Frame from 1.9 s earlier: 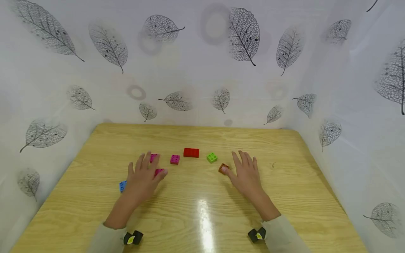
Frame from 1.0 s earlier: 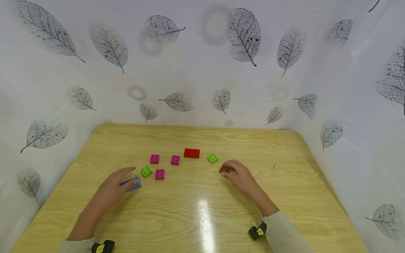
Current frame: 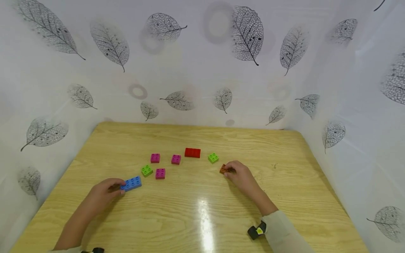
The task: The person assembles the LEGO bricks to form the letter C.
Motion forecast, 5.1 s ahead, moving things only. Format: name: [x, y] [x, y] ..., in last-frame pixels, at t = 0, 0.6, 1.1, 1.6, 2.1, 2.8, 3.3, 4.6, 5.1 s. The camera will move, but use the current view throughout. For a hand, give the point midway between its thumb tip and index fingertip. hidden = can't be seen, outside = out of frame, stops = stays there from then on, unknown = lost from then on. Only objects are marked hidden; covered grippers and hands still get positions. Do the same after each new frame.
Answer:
long blue LEGO brick: [131, 184] [138, 189] [161, 191] [180, 191] [194, 189] [201, 187] stops
square orange LEGO brick: [224, 169] [222, 172] [221, 177] [220, 181] [218, 184] [213, 185] stops
left hand: [124, 189] [131, 192] [154, 195] [174, 194] [188, 191] [195, 190] stops
right hand: [224, 172] [222, 174] [220, 179] [220, 183] [218, 185] [214, 188] stops

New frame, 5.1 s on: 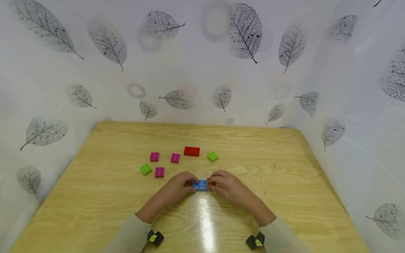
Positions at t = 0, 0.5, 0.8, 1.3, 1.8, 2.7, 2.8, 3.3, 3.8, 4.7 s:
square lime green LEGO brick: [146, 169] [146, 169] [146, 169] [146, 169] [146, 168] [144, 173] [145, 175] [159, 176] [179, 179] [191, 184]
left hand: [197, 187] [188, 183] [169, 177] [145, 169] [145, 168] [144, 172] [144, 173] [159, 176] [178, 179] [192, 183]

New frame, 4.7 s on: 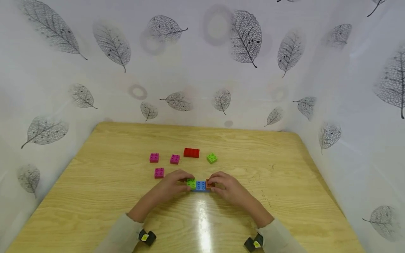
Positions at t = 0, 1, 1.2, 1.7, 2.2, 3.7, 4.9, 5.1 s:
square pink LEGO brick: [159, 173] [159, 173] [159, 173] [159, 173] [159, 173] [159, 173] [177, 178] [182, 180]
left hand: [192, 184] [193, 184] [194, 184] [192, 183] [171, 173] [160, 173] [178, 178] [184, 180]

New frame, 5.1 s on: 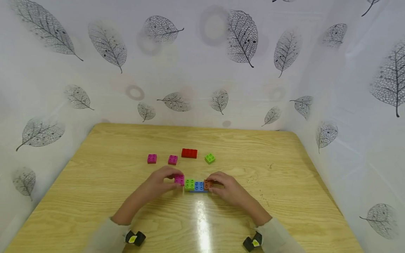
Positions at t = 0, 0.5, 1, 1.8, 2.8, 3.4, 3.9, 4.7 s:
square pink LEGO brick: [179, 181] [187, 182] stops
left hand: [181, 181] [189, 182] [192, 183] [192, 182] [182, 175] [159, 159] [155, 157] [152, 159]

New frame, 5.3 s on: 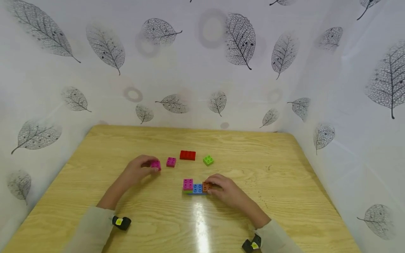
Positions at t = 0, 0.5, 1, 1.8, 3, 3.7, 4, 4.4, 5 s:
square pink LEGO brick: [156, 165] [164, 169] [178, 174] [187, 181] stops
left hand: [158, 165] [167, 168] [181, 175] [190, 182] [191, 183] [178, 166] [174, 162] stops

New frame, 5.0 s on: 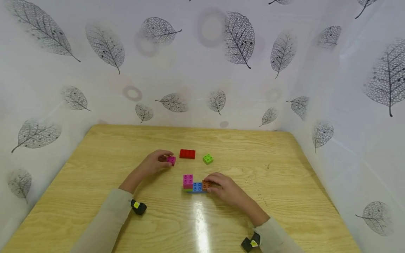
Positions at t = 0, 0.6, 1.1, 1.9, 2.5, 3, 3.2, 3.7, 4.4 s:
square pink LEGO brick: [171, 161] [171, 162] [171, 162] [181, 168] [186, 174] stops
left hand: [172, 159] [171, 162] [172, 162] [183, 168] [188, 174] [189, 177] stops

